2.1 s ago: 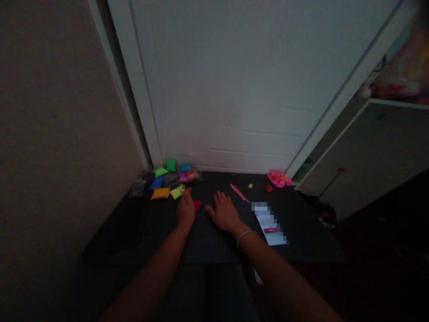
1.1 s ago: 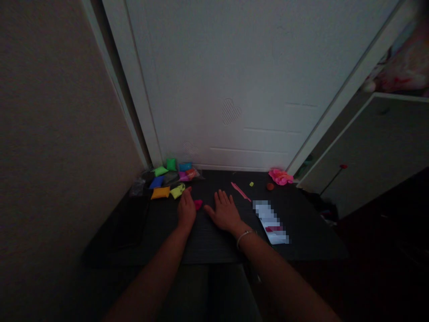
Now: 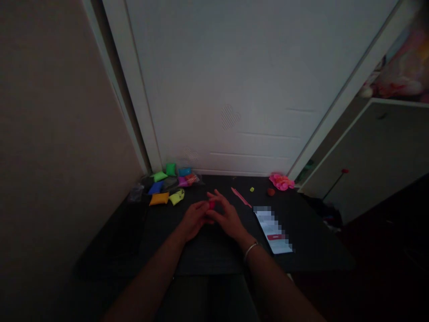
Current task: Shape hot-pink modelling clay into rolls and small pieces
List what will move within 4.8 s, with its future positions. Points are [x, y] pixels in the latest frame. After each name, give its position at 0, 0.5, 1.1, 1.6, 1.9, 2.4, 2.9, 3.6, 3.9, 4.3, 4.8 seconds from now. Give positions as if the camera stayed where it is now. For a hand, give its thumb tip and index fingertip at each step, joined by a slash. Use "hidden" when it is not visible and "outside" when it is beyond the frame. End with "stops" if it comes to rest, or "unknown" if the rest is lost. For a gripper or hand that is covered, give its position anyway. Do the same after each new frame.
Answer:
hot-pink clay piece: [211, 205] [211, 208] [213, 209] [214, 204] [216, 204] [203, 208] [199, 210] [200, 206] [198, 209] [208, 200] [212, 208]
small hot-pink clay disc: hidden hidden hidden hidden hidden [217, 203] [225, 209] [220, 205] [215, 208] [223, 200] [222, 202]
left hand: [210, 206]/[213, 205] [216, 209]/[216, 207] [214, 208]/[214, 209] [212, 204]/[212, 199] [214, 205]/[216, 204] [214, 205]/[213, 206] [202, 198]/[204, 194] [209, 203]/[209, 208] [199, 197]/[200, 206] [210, 202]/[208, 199] [216, 213]/[218, 207]
right hand: [208, 213]/[208, 202] [214, 213]/[209, 206] [214, 212]/[211, 208] [220, 203]/[218, 201] [223, 201]/[218, 198] [219, 205]/[215, 199] [230, 197]/[225, 199] [221, 204]/[218, 198] [219, 205]/[215, 202] [225, 200]/[222, 196] [224, 201]/[222, 196]

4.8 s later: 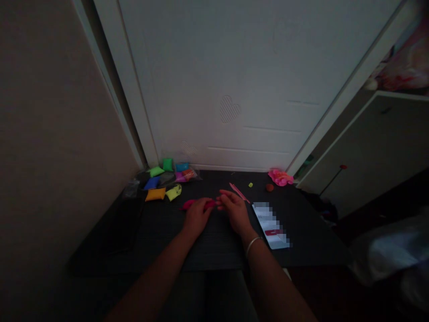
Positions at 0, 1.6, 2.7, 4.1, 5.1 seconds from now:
left hand: [214, 209]/[215, 203] [202, 197]/[215, 191] [205, 199]/[208, 190] [216, 207]/[216, 202] [217, 209]/[219, 201]
right hand: [222, 196]/[220, 191] [186, 208]/[189, 187] [220, 199]/[219, 193] [216, 202]/[212, 207] [217, 201]/[211, 207]

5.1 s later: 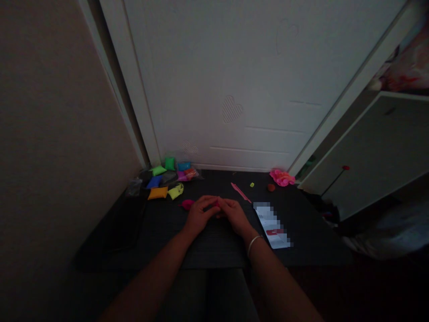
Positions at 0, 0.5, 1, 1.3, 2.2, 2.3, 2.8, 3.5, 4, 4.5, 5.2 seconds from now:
left hand: [219, 208]/[221, 200] [218, 207]/[220, 201] [208, 202]/[212, 194] [208, 203]/[214, 196] [213, 211]/[214, 202] stops
right hand: [219, 200]/[212, 206] [217, 202]/[213, 206] [221, 204]/[223, 207] [224, 199]/[226, 204] [213, 204]/[225, 210] [214, 203]/[224, 209] [217, 202]/[219, 206] [216, 209]/[222, 211] [217, 204]/[221, 209] [215, 207]/[221, 211] [215, 204]/[222, 211]

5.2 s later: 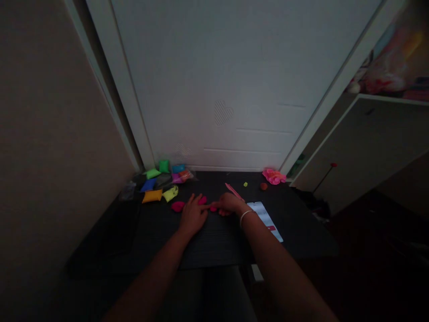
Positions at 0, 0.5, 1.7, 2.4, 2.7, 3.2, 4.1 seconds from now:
left hand: [205, 210]/[211, 204] [205, 210]/[210, 205] [202, 210]/[208, 200] [198, 209]/[204, 198] [197, 209]/[204, 197] [197, 209]/[204, 197] [202, 206]/[204, 197]
right hand: [210, 204]/[217, 212] [210, 208]/[218, 213] [217, 202]/[216, 201] [210, 216]/[209, 204] [211, 216]/[211, 203] [211, 217]/[211, 204] [223, 202]/[222, 191]

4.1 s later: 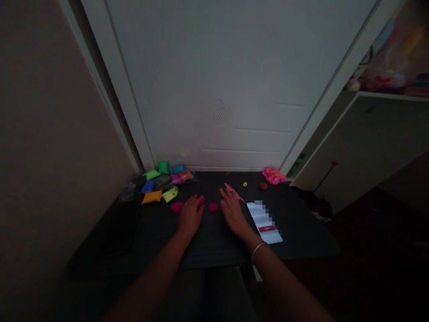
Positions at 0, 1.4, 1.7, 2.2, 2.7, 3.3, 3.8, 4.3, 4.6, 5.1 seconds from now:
hot-pink clay piece: [202, 201] [207, 206] [206, 205] [206, 205] [207, 206] [193, 196] [198, 204] [192, 203] [194, 203] [197, 202]
small hot-pink clay ball: hidden hidden hidden hidden hidden [226, 192] [217, 202] [219, 204] [221, 199] [226, 193]
left hand: [201, 206]/[204, 198] [210, 206]/[208, 203] [208, 204]/[206, 202] [210, 206]/[208, 202] [209, 205]/[207, 203] [195, 194]/[196, 193] [199, 198]/[199, 197] [193, 197]/[192, 196] [190, 193]/[191, 196] [201, 205]/[201, 199]
right hand: [222, 202]/[221, 191] [211, 210]/[207, 207] [210, 208]/[207, 206] [211, 208]/[205, 203] [210, 210]/[207, 208] [227, 192]/[225, 188] [221, 204]/[220, 198] [223, 202]/[219, 198] [225, 195]/[222, 191] [229, 193]/[229, 187]

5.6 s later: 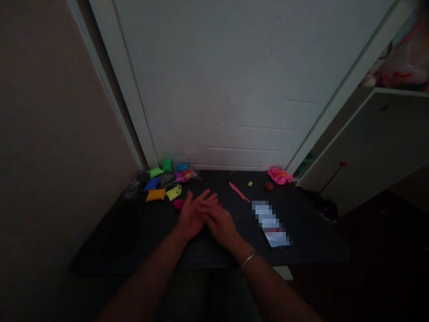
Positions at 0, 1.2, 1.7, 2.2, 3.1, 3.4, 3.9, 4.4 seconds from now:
left hand: [193, 191]/[209, 190] [188, 194]/[203, 187] [205, 198]/[217, 198] [212, 204]/[212, 193] [215, 213]/[221, 206] [215, 213]/[221, 208] [213, 216]/[221, 208] [215, 219]/[225, 210]
right hand: [205, 215]/[196, 208] [194, 217]/[196, 197] [203, 200]/[207, 183] [213, 207]/[210, 204] [221, 207]/[220, 206] [223, 206]/[220, 207] [222, 210]/[220, 209] [223, 211]/[220, 210]

